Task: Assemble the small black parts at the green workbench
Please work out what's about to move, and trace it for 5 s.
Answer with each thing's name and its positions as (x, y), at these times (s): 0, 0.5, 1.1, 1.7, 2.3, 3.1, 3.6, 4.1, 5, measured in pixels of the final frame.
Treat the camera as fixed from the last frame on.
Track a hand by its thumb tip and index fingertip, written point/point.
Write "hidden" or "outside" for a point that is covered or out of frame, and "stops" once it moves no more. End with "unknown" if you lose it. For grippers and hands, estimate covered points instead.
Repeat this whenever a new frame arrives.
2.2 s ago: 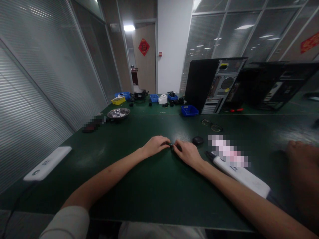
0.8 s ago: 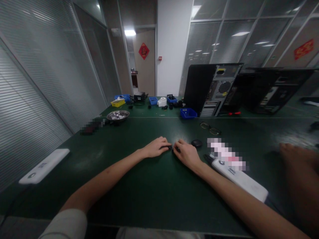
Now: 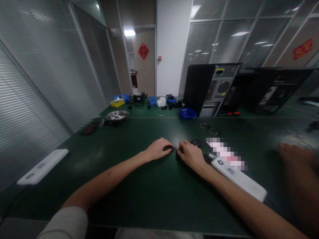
small black tool with metal tip: (179, 150) (177, 151) (177, 150) (177, 151) (177, 151) (177, 151) (174, 154) stops
small black plastic part: (170, 149) (126, 132) hidden hidden hidden hidden hidden hidden hidden
left hand: (172, 151)/(175, 147) (128, 133)/(130, 131) (111, 130)/(114, 129) (113, 131)/(115, 129) (112, 131)/(113, 130) (110, 131)/(110, 132) (163, 156)/(162, 156) (163, 157)/(164, 154) (163, 157)/(168, 151)
right hand: (179, 149)/(181, 151) (177, 150)/(179, 151) (177, 150)/(178, 151) (176, 150)/(178, 151) (176, 151)/(178, 152) (176, 150)/(178, 152) (172, 153)/(174, 154) (170, 157)/(171, 157) (169, 154)/(170, 154)

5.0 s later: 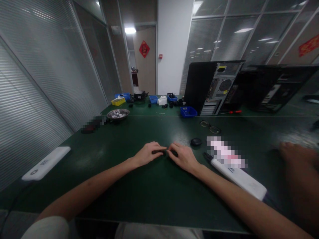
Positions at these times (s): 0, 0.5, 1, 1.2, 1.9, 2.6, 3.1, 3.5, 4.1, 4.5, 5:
small black plastic part: (164, 152) (162, 152) (149, 138) (120, 129) (108, 130) hidden hidden hidden hidden hidden hidden
small black plastic part: hidden hidden hidden hidden hidden hidden hidden hidden (117, 127) (163, 151) (164, 153)
left hand: (163, 154)/(168, 149) (162, 153)/(166, 150) (148, 140)/(151, 136) (122, 130)/(123, 128) (110, 129)/(110, 127) (110, 129)/(111, 127) (109, 129)/(112, 127) (110, 129)/(111, 129) (118, 128)/(119, 127) (163, 152)/(165, 152) (163, 153)/(165, 151)
right hand: (169, 152)/(170, 152) (174, 149)/(177, 151) (175, 150)/(177, 151) (175, 150)/(177, 151) (175, 150)/(177, 151) (175, 150)/(176, 150) (175, 150)/(176, 150) (175, 150)/(176, 151) (175, 150)/(176, 150) (174, 149)/(176, 151) (170, 153)/(172, 154)

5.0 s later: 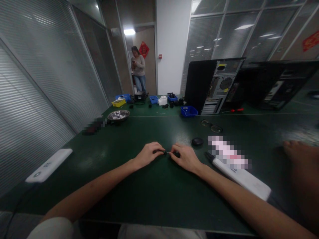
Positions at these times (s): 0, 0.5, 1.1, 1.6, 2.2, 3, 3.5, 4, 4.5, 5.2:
small black plastic part: (165, 153) (165, 154) (163, 152) (167, 152) (117, 131) hidden hidden hidden hidden hidden
left hand: (163, 153)/(166, 152) (164, 154)/(167, 154) (163, 153)/(170, 146) (167, 153)/(171, 151) (119, 132)/(119, 130) (111, 132)/(112, 131) stops

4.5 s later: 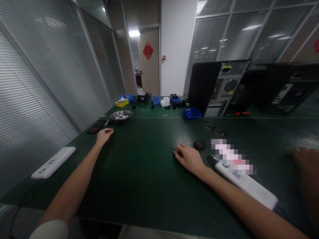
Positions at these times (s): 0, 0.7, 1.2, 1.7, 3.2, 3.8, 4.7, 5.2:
small black tool with metal tip: (178, 153) (178, 153) (177, 153) (178, 153) (175, 158) (173, 159) (182, 152) (179, 152)
small black plastic part: hidden hidden hidden (120, 133) (165, 157) (166, 159) (166, 156) (132, 136)
left hand: (113, 131)/(113, 130) (112, 132)/(113, 130) (113, 132)/(112, 130) (121, 132)/(120, 132) (164, 158)/(166, 155) (165, 160)/(170, 158) (166, 160)/(169, 157) (131, 138)/(132, 135)
right hand: (176, 153)/(178, 154) (176, 153)/(178, 154) (176, 153)/(178, 154) (176, 153)/(178, 154) (172, 158)/(174, 159) (169, 159)/(170, 159) (179, 152)/(181, 154) (175, 151)/(177, 153)

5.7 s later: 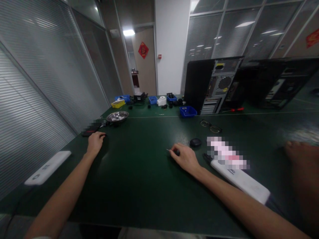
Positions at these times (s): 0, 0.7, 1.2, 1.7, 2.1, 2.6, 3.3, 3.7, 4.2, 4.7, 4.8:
small black tool with metal tip: (174, 151) (174, 152) (174, 152) (174, 152) (173, 153) (172, 157) (171, 159) (172, 157) (175, 155) stops
small black plastic part: hidden hidden hidden (106, 136) (155, 151) (162, 157) (163, 159) (164, 157) (163, 158) (143, 141) (124, 135)
left hand: (104, 136)/(106, 135) (104, 139)/(106, 136) (103, 138)/(106, 136) (106, 136)/(106, 135) (151, 151)/(152, 149) (161, 159)/(163, 155) (161, 161)/(166, 158) (160, 160)/(168, 154) (161, 161)/(168, 156) (141, 144)/(145, 139) (123, 137)/(126, 134)
right hand: (171, 151)/(173, 153) (171, 152)/(173, 154) (171, 152)/(173, 154) (171, 151)/(173, 153) (170, 153)/(171, 154) (169, 158)/(170, 158) (168, 159)/(169, 160) (169, 157)/(170, 158) (172, 156)/(175, 157) stops

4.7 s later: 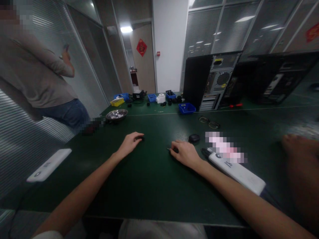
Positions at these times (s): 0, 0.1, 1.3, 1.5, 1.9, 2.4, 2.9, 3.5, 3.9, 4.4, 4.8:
small black plastic part: (143, 137) (123, 132) hidden hidden hidden hidden hidden hidden hidden hidden hidden
small black plastic part: hidden hidden hidden (121, 132) (160, 153) (160, 154) (162, 153) (161, 154) (140, 138) (113, 131) (111, 133)
left hand: (140, 140)/(144, 136) (123, 134)/(125, 131) (110, 133)/(111, 133) (122, 133)/(123, 132) (160, 156)/(161, 156) (159, 155)/(163, 153) (159, 156)/(166, 150) (159, 157)/(164, 153) (138, 140)/(141, 135) (113, 133)/(115, 131) (112, 133)/(112, 131)
right hand: (171, 150)/(174, 151) (171, 150)/(174, 151) (171, 150)/(174, 151) (170, 149)/(173, 150) (168, 152)/(170, 153) (167, 155)/(169, 155) (166, 153)/(167, 153) (172, 149)/(175, 150) stops

